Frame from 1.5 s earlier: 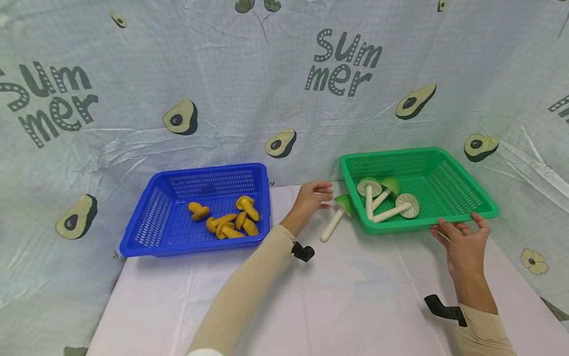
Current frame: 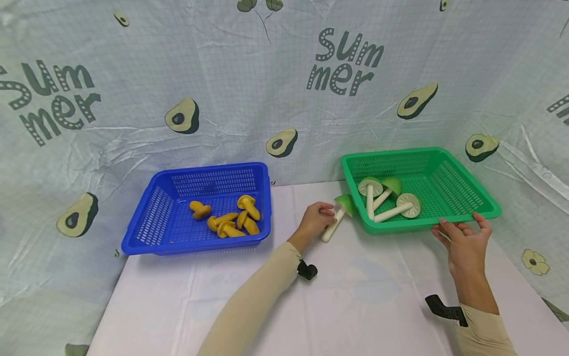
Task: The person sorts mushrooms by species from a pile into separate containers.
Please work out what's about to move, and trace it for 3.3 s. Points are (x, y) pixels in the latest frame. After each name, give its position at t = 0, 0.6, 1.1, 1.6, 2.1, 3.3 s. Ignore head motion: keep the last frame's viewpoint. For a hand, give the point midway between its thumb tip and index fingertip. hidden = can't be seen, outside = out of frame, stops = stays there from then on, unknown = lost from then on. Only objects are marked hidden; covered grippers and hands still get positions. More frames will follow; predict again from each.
green-capped mushroom with white stem: (340, 216) (338, 216) (332, 212) (333, 202) (334, 192) hidden
left hand: (331, 214) (332, 218) (328, 216) (329, 205) (331, 196) unknown

